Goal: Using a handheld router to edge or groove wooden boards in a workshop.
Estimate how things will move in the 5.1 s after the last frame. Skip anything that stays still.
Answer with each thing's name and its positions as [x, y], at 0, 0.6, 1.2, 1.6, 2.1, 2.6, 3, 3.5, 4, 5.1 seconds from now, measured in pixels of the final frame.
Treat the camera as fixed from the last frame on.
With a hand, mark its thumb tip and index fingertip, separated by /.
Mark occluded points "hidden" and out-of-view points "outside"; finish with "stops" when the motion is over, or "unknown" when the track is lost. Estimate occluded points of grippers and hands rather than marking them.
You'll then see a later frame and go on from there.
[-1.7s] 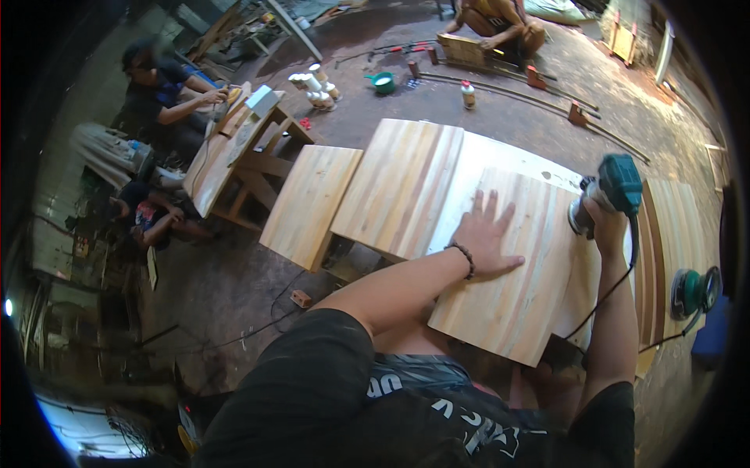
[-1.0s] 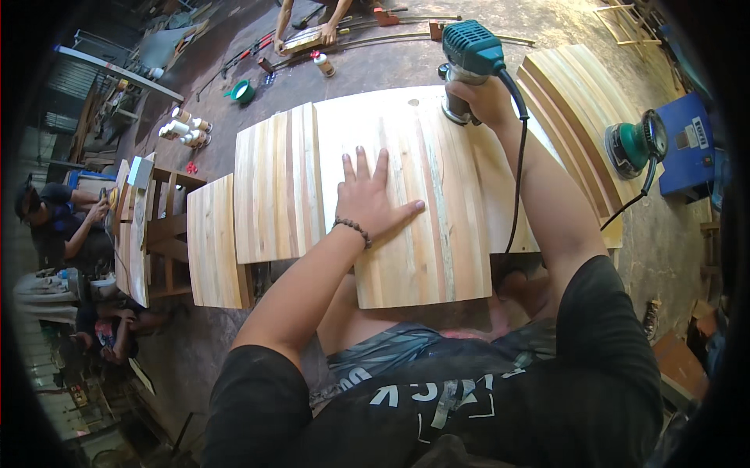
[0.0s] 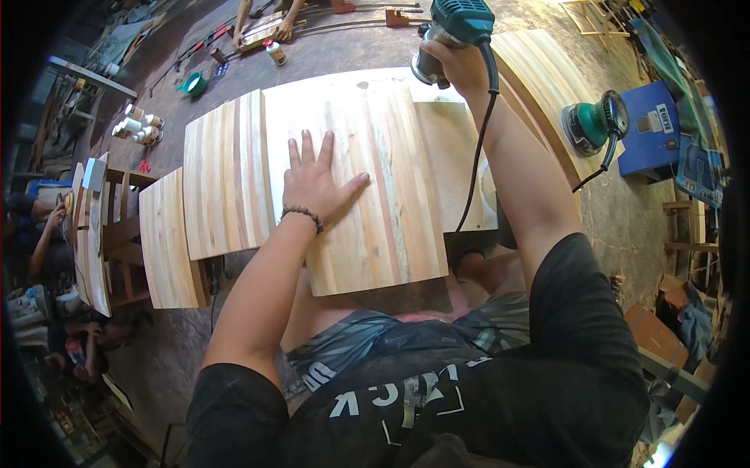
teal handheld trim router: [454, 33] [495, 137] [485, 222] [478, 230] [489, 284] [517, 275] [512, 280] [517, 289] [521, 287] [525, 290]
striped laminated wooden board: [363, 187] [376, 197] [378, 205] [371, 198] [359, 206] [363, 200] [363, 200] [366, 196] stops
left hand: [363, 179]/[325, 134] [360, 173]/[325, 132] [361, 175]/[326, 130] [366, 175]/[326, 132] [358, 170]/[319, 130] [179, 125]/[178, 116] [353, 205]/[333, 170] [413, 257]/[401, 212] [314, 84]/[315, 58] [424, 312]/[440, 305]
right hand: [422, 44]/[431, 40] [456, 161]/[468, 131] [451, 249]/[452, 220] [443, 254]/[448, 217] [452, 305]/[464, 269] [479, 285]/[497, 264] [471, 291]/[487, 265] [481, 295]/[504, 266] [481, 297]/[506, 263] [484, 296]/[518, 265]

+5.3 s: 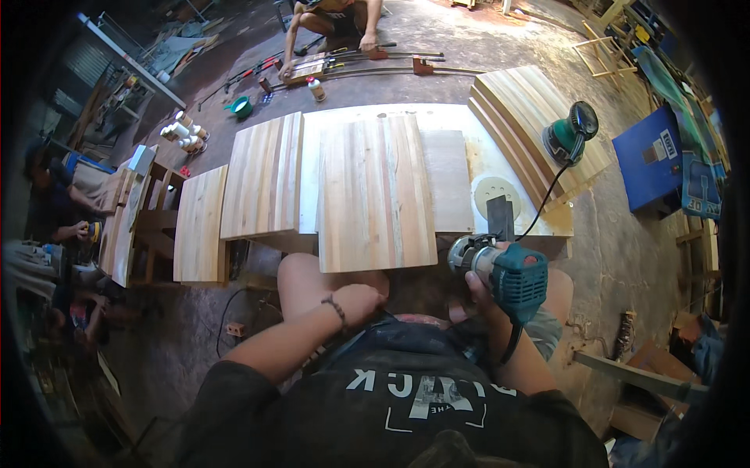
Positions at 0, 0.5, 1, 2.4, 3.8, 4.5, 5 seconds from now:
teal handheld trim router: [504, 273] [506, 276] [506, 274] [481, 254] [473, 265] [527, 283] [543, 282]
striped laminated wooden board: [374, 190] [374, 190] [383, 188] [453, 218] [375, 190] [435, 210] [447, 195]
left hand: [373, 313]/[380, 306] [397, 330]/[395, 325] [410, 240]/[403, 205] [412, 253]/[414, 250] [371, 151]/[351, 130] [393, 290]/[372, 252] [418, 256]/[466, 223]
right hand: [468, 276]/[496, 246] [468, 281]/[494, 252] [468, 277]/[490, 254] [481, 259]/[496, 236] [472, 267]/[487, 246] [491, 277]/[512, 261] [513, 270]/[543, 251]

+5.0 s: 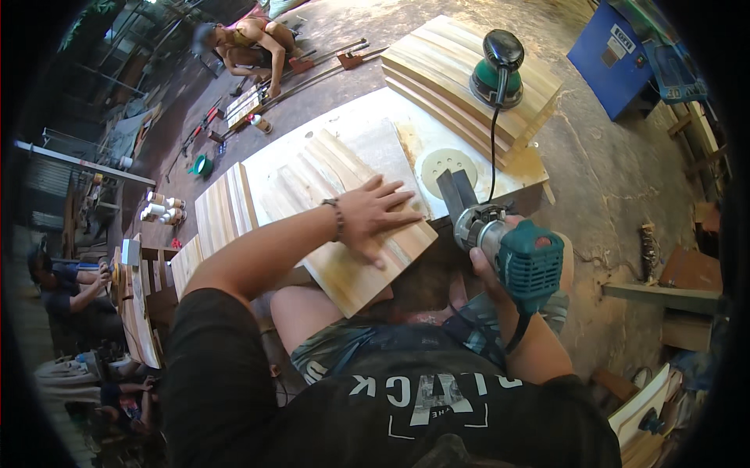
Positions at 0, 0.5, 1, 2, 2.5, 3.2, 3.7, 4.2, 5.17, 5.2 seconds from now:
teal handheld trim router: [516, 254] [515, 243] [509, 250] [474, 243] [463, 219] [441, 211] [429, 202] [418, 182] [375, 114] [373, 113]
striped laminated wooden board: [346, 219] [324, 191] [336, 188] [326, 214] [321, 224] [315, 220] [310, 223] [305, 226] hidden hidden
left hand: [380, 266]/[418, 214] [411, 182]/[406, 166] [318, 150]/[299, 144] [294, 237]/[264, 226] [298, 263]/[266, 252] [305, 265]/[279, 226] unknown
right hand: [477, 252]/[504, 220] [483, 239]/[507, 202] [466, 253]/[490, 216] [435, 262]/[439, 233] [427, 246]/[436, 213] [412, 244]/[414, 210] [401, 239]/[398, 206] [390, 216]/[390, 182] [354, 141]/[361, 128] [353, 139]/[359, 127]

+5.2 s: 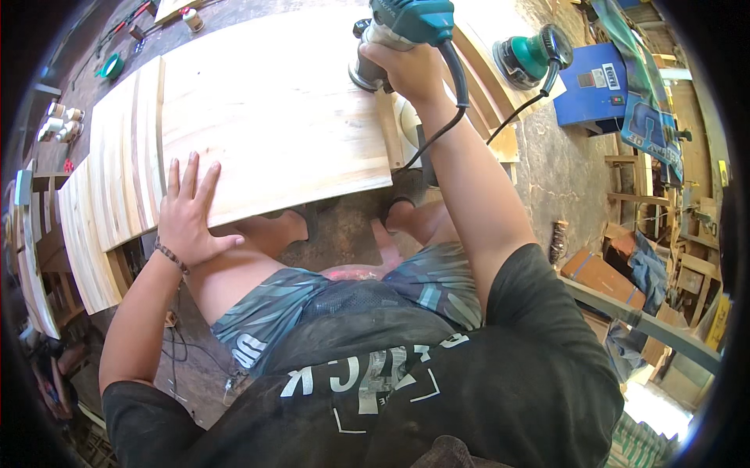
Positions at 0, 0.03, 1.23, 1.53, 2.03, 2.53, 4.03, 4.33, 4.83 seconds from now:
teal handheld trim router: [401, 29] [400, 27] outside [519, 78] [513, 168] [515, 157] [498, 167] [495, 165] [485, 168]
striped laminated wooden board: hidden hidden [274, 134] [261, 134] [279, 130] [268, 134] [265, 143] [267, 140] [289, 132]
right hand: [361, 49]/[368, 38] [361, 46]/[366, 36] outside [474, 85]/[498, 53] [466, 169]/[502, 136] [477, 157]/[511, 124] [452, 175]/[489, 134] [446, 176]/[484, 136] [435, 179]/[470, 137]

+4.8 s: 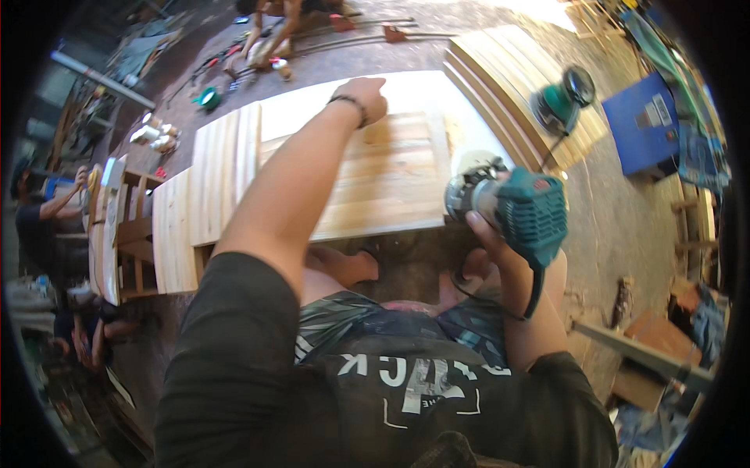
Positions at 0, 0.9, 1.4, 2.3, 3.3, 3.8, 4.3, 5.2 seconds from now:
teal handheld trim router: [514, 208] [501, 188] [504, 199] [507, 200] [508, 199] [502, 198] [503, 200] [464, 106]
striped laminated wooden board: [357, 175] [339, 180] [344, 179] hidden [354, 178] stops
left hand: [383, 99]/[383, 84] [364, 228]/[342, 177] [368, 177]/[343, 136] unknown
right hand: [473, 220]/[499, 182] [462, 201]/[482, 169] [464, 212]/[489, 175] [465, 212]/[488, 178] [463, 214]/[488, 175] [458, 214]/[475, 175] [459, 211]/[479, 171] [431, 131]/[437, 111]

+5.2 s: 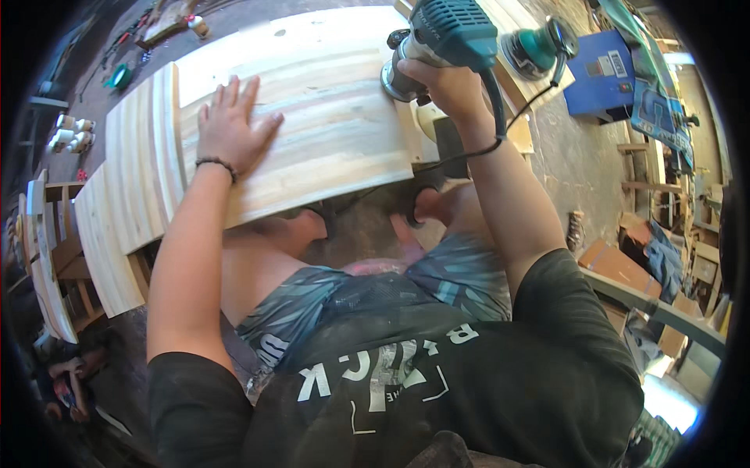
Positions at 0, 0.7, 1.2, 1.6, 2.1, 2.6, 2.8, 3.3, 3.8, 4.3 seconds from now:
teal handheld trim router: [441, 43] [460, 125] [463, 140] [457, 190] [510, 222] [519, 223] [518, 228] [507, 223] [510, 215] [508, 215]
striped laminated wooden board: [293, 131] [297, 132] [300, 132] [304, 127] [292, 140] [298, 131] [306, 110] [283, 95] [302, 129] [305, 131]
right hand: [399, 70]/[404, 47] [409, 156]/[420, 114] [416, 180]/[423, 139] [401, 224]/[406, 183] [462, 228]/[493, 190] [475, 229]/[505, 189] [472, 232]/[504, 192] [461, 231]/[490, 190] [467, 223]/[496, 187] [464, 221]/[480, 194]

